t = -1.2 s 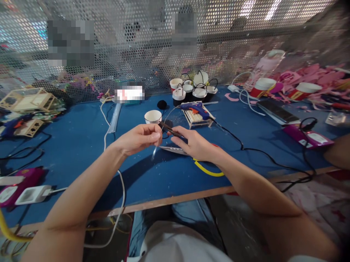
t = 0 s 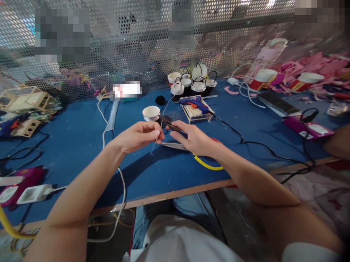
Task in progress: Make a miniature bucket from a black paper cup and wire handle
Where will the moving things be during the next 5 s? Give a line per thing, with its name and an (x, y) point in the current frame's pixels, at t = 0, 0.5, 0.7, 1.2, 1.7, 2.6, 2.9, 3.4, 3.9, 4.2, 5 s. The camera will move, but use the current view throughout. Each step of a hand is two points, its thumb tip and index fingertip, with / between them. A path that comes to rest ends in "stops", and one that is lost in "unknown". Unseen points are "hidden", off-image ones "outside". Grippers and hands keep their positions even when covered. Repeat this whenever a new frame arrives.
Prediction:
thin silver wire: (161, 124) (163, 123) (164, 121) (161, 120) (163, 120) (164, 117) stops
left hand: (161, 132)/(159, 137) (160, 129)/(161, 134) (167, 134)/(160, 138) (160, 130)/(153, 132) (158, 127)/(160, 135) (157, 128)/(155, 132) (157, 124)/(157, 129) (159, 128)/(157, 131) (160, 129)/(156, 132) (160, 125)/(160, 132) (163, 129)/(158, 137)

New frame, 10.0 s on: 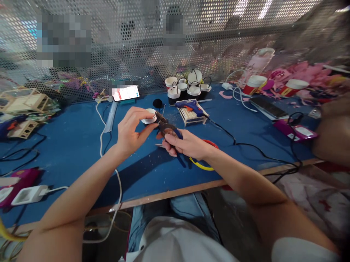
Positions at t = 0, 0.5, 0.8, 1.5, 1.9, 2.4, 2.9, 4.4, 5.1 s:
blue-handled pliers: (167, 127) (159, 139) (175, 131) (174, 135) (174, 136) (175, 135) (174, 136) (174, 138) (176, 138)
thin silver wire: (155, 122) (157, 123) (158, 124) (159, 130) (159, 131) (160, 130) (159, 131) (160, 134) (161, 135)
left hand: (156, 125)/(154, 117) (141, 108)/(139, 105) (152, 123)/(151, 123) (160, 131)/(158, 134) (160, 133)/(158, 135) (161, 132)/(159, 135) (160, 133)/(157, 136) (160, 134)/(163, 144) (159, 134)/(162, 143)
right hand: (165, 135)/(159, 139) (160, 144)/(155, 151) (171, 138)/(166, 130) (172, 142)/(169, 132) (173, 142)/(169, 133) (171, 140)/(169, 137) (170, 142)/(167, 136) stops

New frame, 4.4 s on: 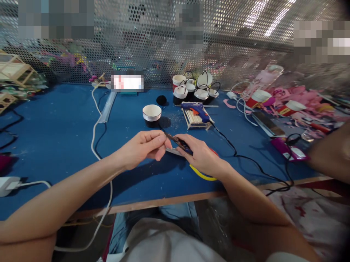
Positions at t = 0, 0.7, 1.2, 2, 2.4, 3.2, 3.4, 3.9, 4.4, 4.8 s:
left hand: (168, 136)/(169, 148) (167, 137)/(169, 147) (165, 137)/(166, 144) (164, 137)/(168, 140) (167, 138)/(168, 148) (166, 136)/(168, 144) (166, 139)/(168, 149) (162, 139)/(164, 145) (168, 138)/(170, 146) (166, 137)/(167, 146)

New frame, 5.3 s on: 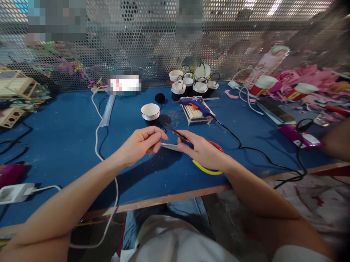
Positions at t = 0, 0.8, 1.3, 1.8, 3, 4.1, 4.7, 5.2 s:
blue-handled pliers: (181, 137) (179, 142) (178, 140) (175, 135) (174, 133) hidden (130, 109) (130, 109)
thin silver wire: (166, 137) (163, 136) (161, 135) (161, 126) (160, 126) hidden (145, 98) (164, 129)
left hand: (163, 133)/(165, 140) (165, 134)/(168, 144) (163, 136)/(166, 148) (162, 131)/(165, 135) (163, 132)/(166, 135) (113, 88)/(119, 86) (153, 104)/(158, 102) (165, 122)/(165, 122)

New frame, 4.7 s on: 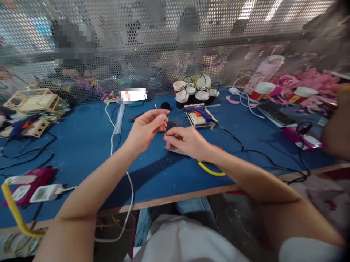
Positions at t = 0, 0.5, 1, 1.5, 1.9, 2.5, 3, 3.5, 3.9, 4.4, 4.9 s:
thin silver wire: (158, 111) (173, 135) (166, 131) (177, 138) (179, 136) (181, 136) stops
left hand: (164, 115)/(168, 113) (174, 130)/(173, 129) (170, 126)/(169, 126) (175, 138)/(173, 136) (179, 139)/(176, 145) (181, 140)/(178, 146) (184, 142)/(180, 148) stops
right hand: (165, 138)/(166, 145) (174, 144)/(174, 150) (174, 145)/(171, 148) (181, 138)/(179, 145) (186, 132)/(183, 132) (186, 131)/(184, 134) (186, 131)/(185, 139) (187, 130)/(188, 135) (187, 129)/(188, 134) (188, 130)/(193, 133) (186, 131)/(187, 131)

